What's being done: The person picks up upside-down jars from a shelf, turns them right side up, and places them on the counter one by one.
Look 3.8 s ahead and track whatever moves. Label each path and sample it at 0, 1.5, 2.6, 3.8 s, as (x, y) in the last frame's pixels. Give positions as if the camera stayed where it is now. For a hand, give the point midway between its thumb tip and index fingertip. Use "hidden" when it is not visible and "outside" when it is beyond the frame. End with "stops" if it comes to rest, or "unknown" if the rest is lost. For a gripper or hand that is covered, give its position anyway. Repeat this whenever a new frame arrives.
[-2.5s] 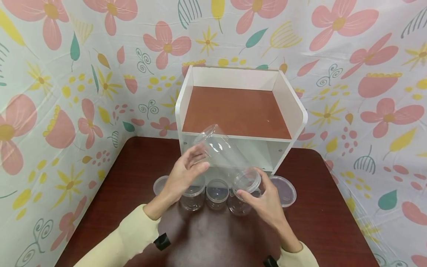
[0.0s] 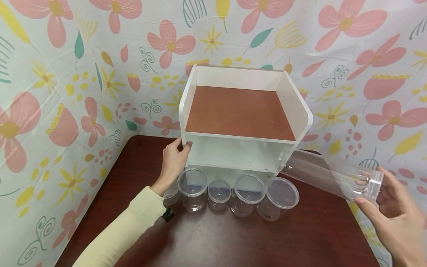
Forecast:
tall clear plastic jar with lid: (330, 175) (337, 182) (311, 197) (305, 198)
right hand: (373, 182) (364, 171) (326, 188) (319, 190)

